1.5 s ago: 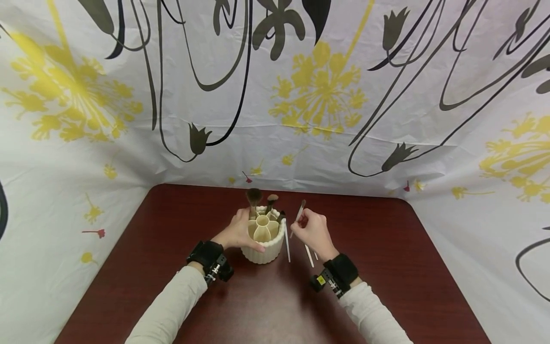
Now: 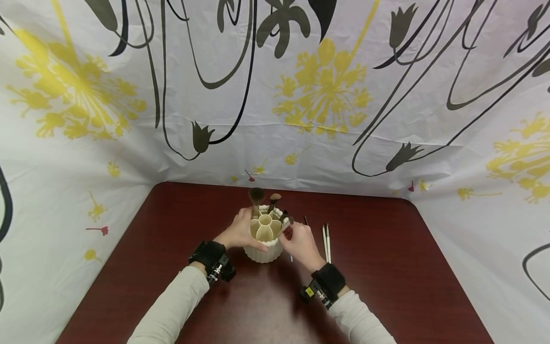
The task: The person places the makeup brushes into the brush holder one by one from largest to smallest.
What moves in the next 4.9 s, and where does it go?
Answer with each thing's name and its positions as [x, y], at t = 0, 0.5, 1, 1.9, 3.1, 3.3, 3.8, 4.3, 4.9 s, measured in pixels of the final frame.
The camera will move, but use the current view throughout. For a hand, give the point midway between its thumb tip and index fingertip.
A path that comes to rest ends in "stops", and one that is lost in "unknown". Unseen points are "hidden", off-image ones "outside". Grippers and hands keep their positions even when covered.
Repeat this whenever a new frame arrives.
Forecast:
cream brush with dark angled tip: [328, 245] [328, 245] [328, 245] [328, 245] [328, 245] [328, 245] [335, 241] [336, 240] [336, 233]
right hand: [285, 235] [285, 237] [287, 235] [326, 234] [334, 248] [334, 250] [336, 253] [337, 252] [335, 247]

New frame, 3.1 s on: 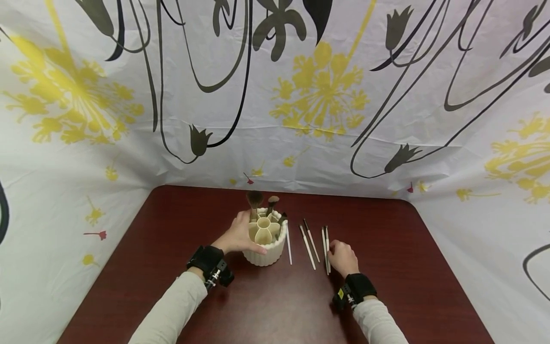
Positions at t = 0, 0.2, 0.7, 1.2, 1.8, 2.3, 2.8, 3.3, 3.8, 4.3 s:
cream brush with dark angled tip: [328, 248] [328, 248] [329, 246] [330, 245] [330, 237] [324, 227] [316, 222] [311, 223] [301, 225] [291, 225]
right hand: [333, 251] [333, 252] [335, 255] [336, 255] [334, 250] [328, 238] [320, 233] [311, 231] [302, 229] [294, 227]

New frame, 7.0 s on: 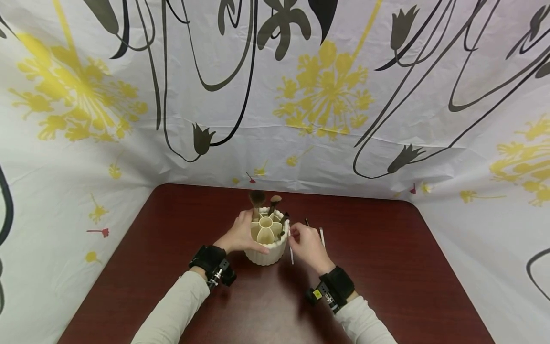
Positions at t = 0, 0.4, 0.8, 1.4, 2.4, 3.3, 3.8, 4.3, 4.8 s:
slim cream makeup brush: [317, 260] [317, 260] [317, 260] [317, 260] [317, 260] [317, 260] [311, 243] [310, 237] [309, 243]
right hand: [294, 235] [305, 235] [312, 238] [315, 244] [315, 256] [315, 258] [316, 257] [316, 251] [316, 257]

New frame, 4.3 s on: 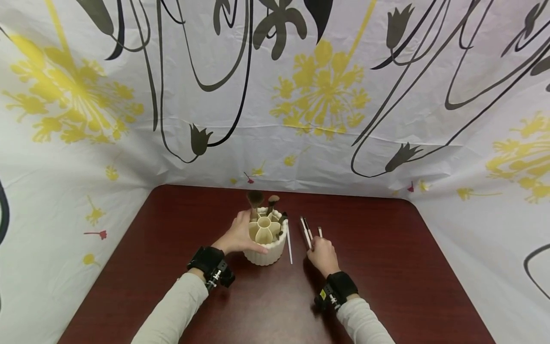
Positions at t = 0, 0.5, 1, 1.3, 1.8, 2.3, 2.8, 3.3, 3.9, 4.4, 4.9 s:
white brush with white tip: [289, 243] [289, 243] [289, 243] [289, 243] [288, 238] [289, 238] [290, 231] [295, 214] [292, 205] [292, 214] [293, 222]
right hand: [315, 251] [315, 256] [313, 254] [301, 250] [293, 250] [295, 250] [298, 246] [300, 229] [295, 222] [291, 224] [288, 229]

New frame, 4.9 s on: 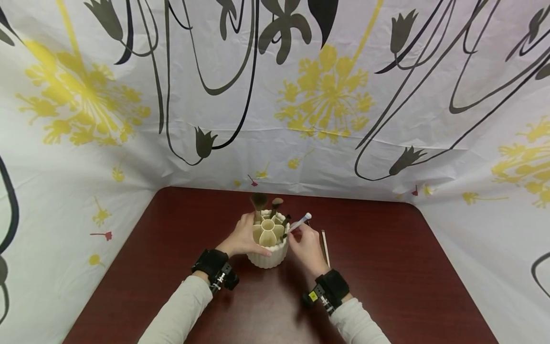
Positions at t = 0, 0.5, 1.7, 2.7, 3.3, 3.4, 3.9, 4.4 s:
slim cream makeup brush: [312, 238] [312, 238] [312, 238] [316, 247] [316, 240] [315, 238] [312, 230] [311, 222]
right hand: [292, 232] [291, 231] [323, 251] [322, 260] [322, 255] [321, 254] [314, 243] [312, 234]

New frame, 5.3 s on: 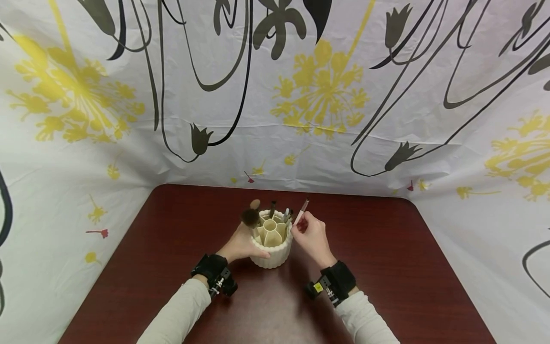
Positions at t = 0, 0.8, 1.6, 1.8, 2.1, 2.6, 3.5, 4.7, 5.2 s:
slim cream makeup brush: [300, 215] [295, 224] [288, 232] stops
right hand: [300, 227] [294, 231] [293, 233] [293, 233] [299, 232] [314, 234] [326, 247] [326, 252] [323, 242]

